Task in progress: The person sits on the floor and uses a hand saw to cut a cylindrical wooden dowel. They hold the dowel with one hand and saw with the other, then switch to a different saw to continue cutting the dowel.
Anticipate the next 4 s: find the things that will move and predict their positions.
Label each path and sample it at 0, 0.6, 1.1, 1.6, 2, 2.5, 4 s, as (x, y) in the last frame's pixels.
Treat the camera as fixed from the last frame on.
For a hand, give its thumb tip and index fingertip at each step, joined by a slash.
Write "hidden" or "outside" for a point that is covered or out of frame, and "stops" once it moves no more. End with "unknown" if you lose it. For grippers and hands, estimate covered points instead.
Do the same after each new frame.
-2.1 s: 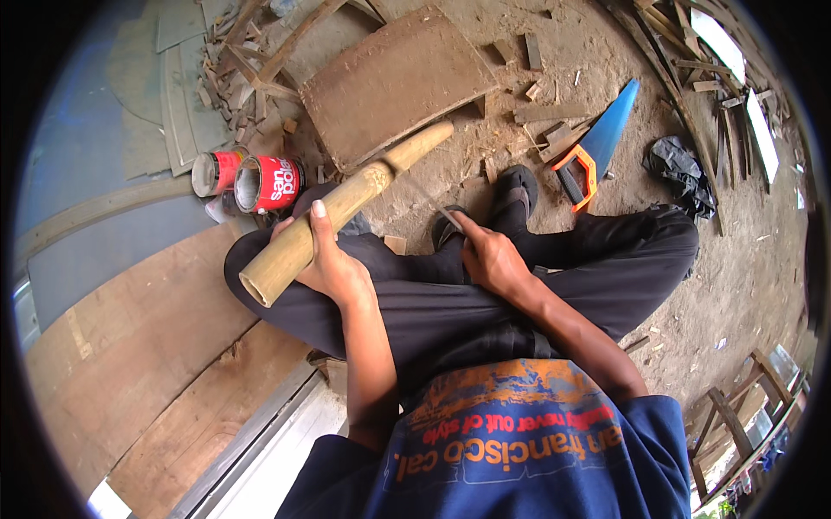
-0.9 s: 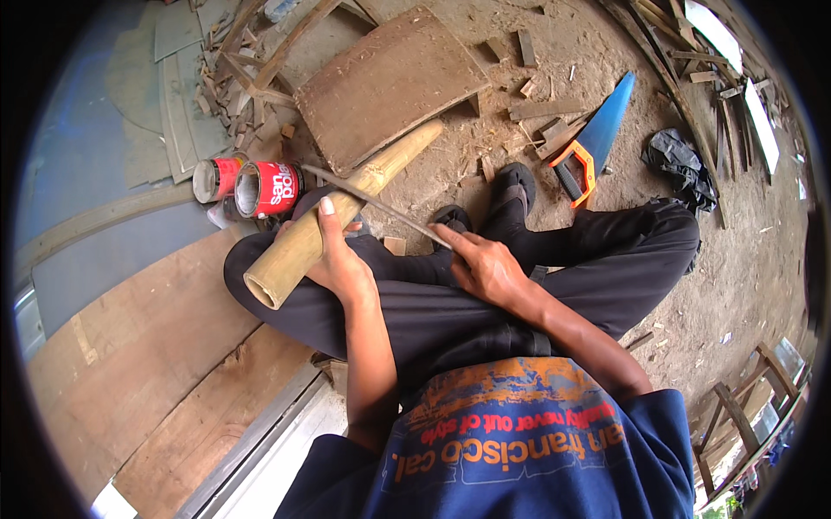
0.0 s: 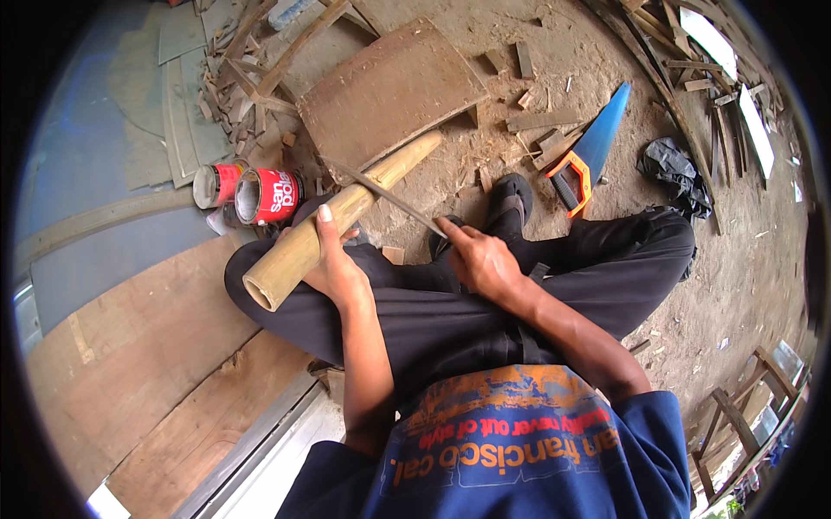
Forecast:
bamboo pole: (352, 202) (357, 209) (387, 201) (531, 116) (601, 51) (369, 114) (357, 238)
long knife with wooden handle: (400, 204) (395, 197) (608, 148) (703, 112) hidden outside (372, 207)
left hand: (325, 209)/(293, 218) (332, 223)/(300, 231) (263, 270)/(273, 246) (370, 204)/(381, 158) (418, 185)/(464, 196) (361, 88)/(360, 77) (347, 238)/(326, 239)
right hand: (454, 253)/(440, 219) (458, 243)/(442, 209) (595, 160)/(576, 147) (705, 113)/(679, 94) (710, 27)/(691, 11) (477, 82)/(491, 46) (431, 238)/(426, 223)

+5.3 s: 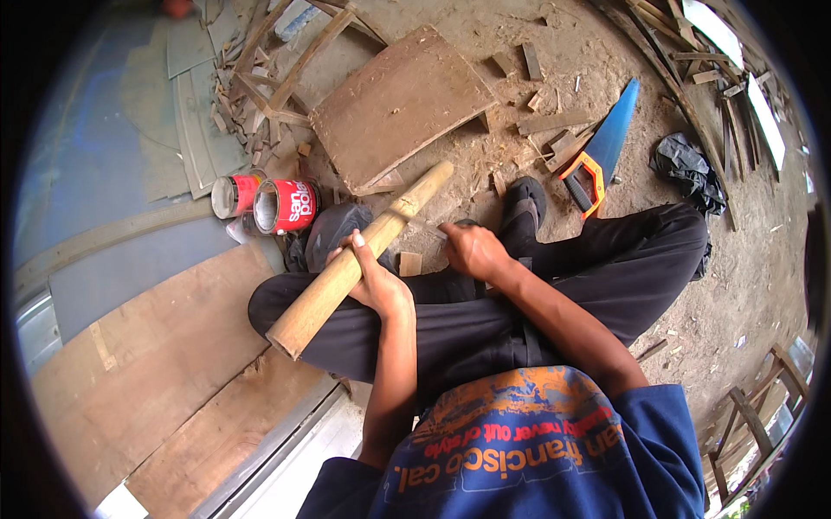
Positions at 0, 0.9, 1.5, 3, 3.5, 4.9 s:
bamboo pole: (371, 244) (364, 244) (414, 179) (360, 223) (374, 247) (374, 252)
long knife with wooden handle: (403, 218) (429, 196) (646, 147) (416, 168) (377, 231) (391, 221)
left hand: (354, 239)/(345, 245) (357, 238)/(339, 239) (319, 245)/(311, 223) (287, 221)/(263, 223) (298, 279)/(285, 285) (304, 286)/(293, 293)
right hand: (450, 244)/(447, 231) (452, 236)/(449, 227) (596, 158)/(611, 140) (436, 225)/(436, 205) (431, 272)/(425, 250) (440, 270)/(434, 256)

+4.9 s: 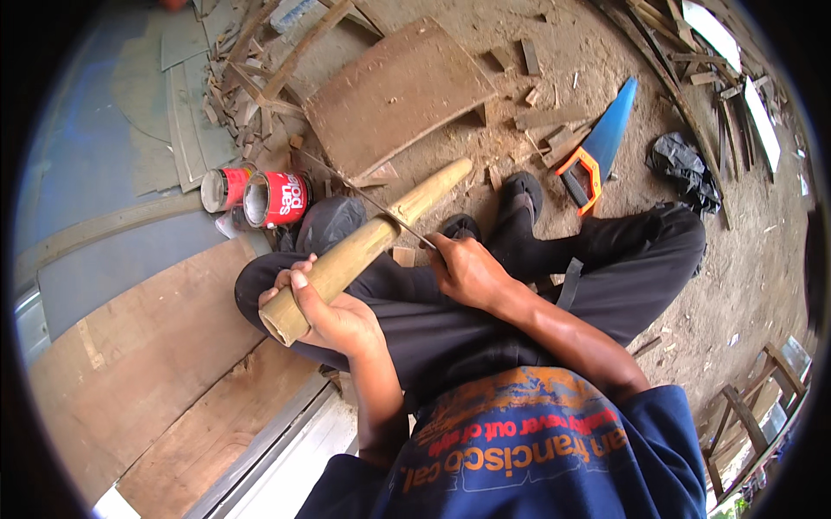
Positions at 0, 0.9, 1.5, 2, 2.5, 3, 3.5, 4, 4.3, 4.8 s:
bamboo pole: (370, 241) (371, 242) (369, 246) (365, 235) (368, 233) (364, 234) (366, 234) (353, 239) (365, 210) (468, 154)
long knife with wooden handle: (387, 211) (387, 209) (401, 213) (435, 176) (396, 209) (407, 203) (405, 204) (458, 166) (587, 148) (622, 122)
left hand: (296, 276)/(284, 284) (300, 269)/(285, 279) (304, 266)/(286, 280) (286, 256)/(275, 268) (290, 253)/(276, 261) (294, 248)/(281, 256) (294, 247)/(284, 257) (282, 262)/(264, 270) (256, 297)/(237, 283) (319, 266)/(295, 234)
right hand: (437, 262)/(431, 248) (443, 262)/(435, 240) (449, 260)/(443, 243) (449, 240)/(443, 229) (446, 253)/(441, 232) (448, 243)/(448, 235) (444, 253)/(443, 240) (469, 223)/(463, 233) (554, 155)/(546, 152) (611, 96)/(597, 97)

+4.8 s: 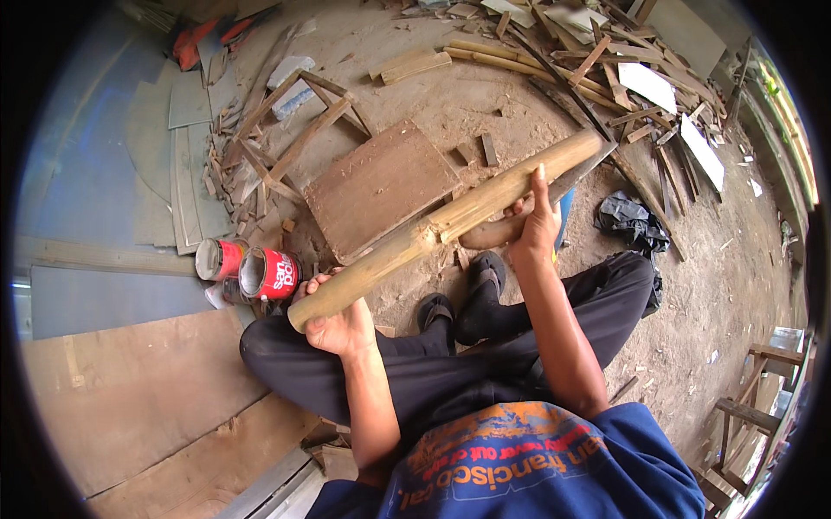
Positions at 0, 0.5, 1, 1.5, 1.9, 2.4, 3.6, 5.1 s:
bamboo pole: (441, 227) (450, 156) (350, 271) (364, 299) (357, 304) (357, 304) (359, 304) (354, 296)
long knife with wooden handle: (556, 189) (503, 117) (413, 218) (394, 270) (365, 293) (367, 300) (393, 293) (405, 281)
left hand: (323, 317)/(305, 290) (373, 249)/(355, 225) (306, 264)/(289, 268) (337, 326)/(314, 332) (330, 329)/(309, 335) (327, 329)/(307, 337) (332, 327)/(310, 336) (309, 316)/(291, 325)
right hand: (544, 171)/(536, 175) (451, 193)/(474, 131) (434, 276)/(427, 251) (417, 306)/(413, 292) (415, 316)/(403, 296) (417, 322)/(403, 303) (431, 310)/(423, 294) (448, 304)/(440, 291)

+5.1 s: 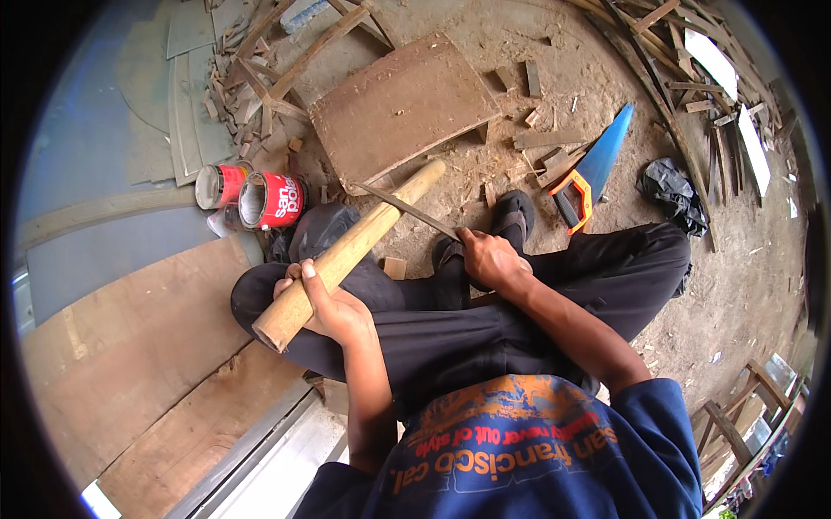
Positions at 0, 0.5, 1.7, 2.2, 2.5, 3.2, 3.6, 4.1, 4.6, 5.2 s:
bamboo pole: (360, 241) (356, 239) (352, 243) (364, 204) (393, 171) (409, 106) (437, 121) (433, 127) (456, 111) (453, 108)
long knife with wooden handle: (422, 217) (428, 221) (477, 188) hidden outside hidden (431, 405) (284, 312) (254, 236) (295, 152)
left hand: (306, 266)/(286, 276) (306, 260)/(282, 269) (269, 289)/(262, 282) (191, 282)/(200, 228) (204, 208)/(230, 169) (265, 157)/(281, 143) (302, 162)/(323, 179) (406, 142)/(381, 119) (433, 133)/(415, 108) (435, 127)/(414, 104)
right hand: (468, 248)/(460, 231) (457, 246)/(457, 250) (476, 212)/(480, 233) (575, 182)/(565, 182) (592, 196)/(578, 201) (572, 183)/(568, 189) (494, 199)/(492, 189) (470, 209)/(473, 189) (477, 203)/(480, 183) (465, 163)/(466, 159)

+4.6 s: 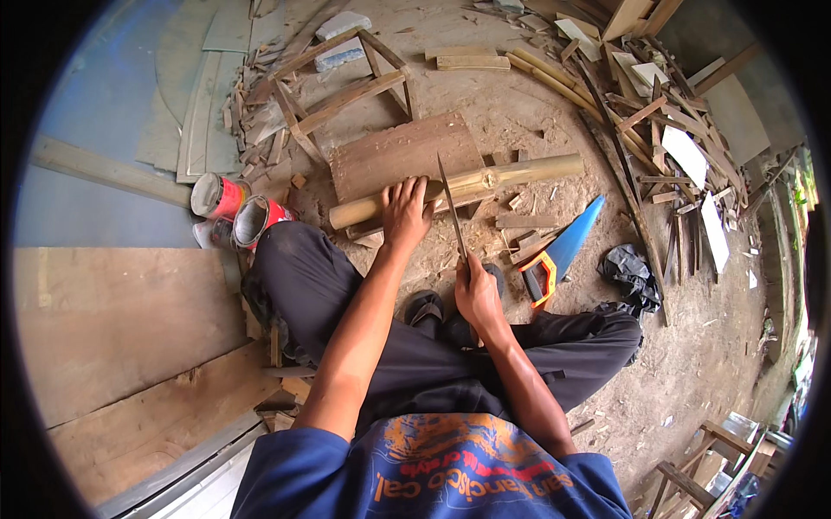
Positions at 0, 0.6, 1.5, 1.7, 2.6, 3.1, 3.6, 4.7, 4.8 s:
bamboo pole: (457, 186) (455, 183) (456, 181) (453, 183) (461, 171) (455, 173) (461, 165) (451, 172) (454, 173)
long knife with wooden handle: (456, 223) (420, 181) (407, 131) (387, 135) (611, 270) (600, 260) stops
blue hand saw with orange handle: (564, 249) (564, 249) (564, 249) (564, 249) (564, 249) (561, 249) (599, 231) (462, 229) (460, 224)
left hand: (433, 202)/(424, 176) (436, 196)/(423, 173) (438, 199)/(424, 175) (435, 199)/(422, 175) (435, 190)/(422, 166) (426, 185)/(417, 167) (418, 168)/(412, 170) (424, 169)/(417, 167) (426, 167)/(419, 171)
right hand: (462, 267)/(466, 251) (459, 232)/(459, 228) (461, 221)/(462, 215) (472, 266)/(472, 255) (583, 279)/(593, 285) (511, 274)/(531, 263) (573, 246)/(585, 246) (498, 313)/(507, 286) (496, 309)/(505, 283)

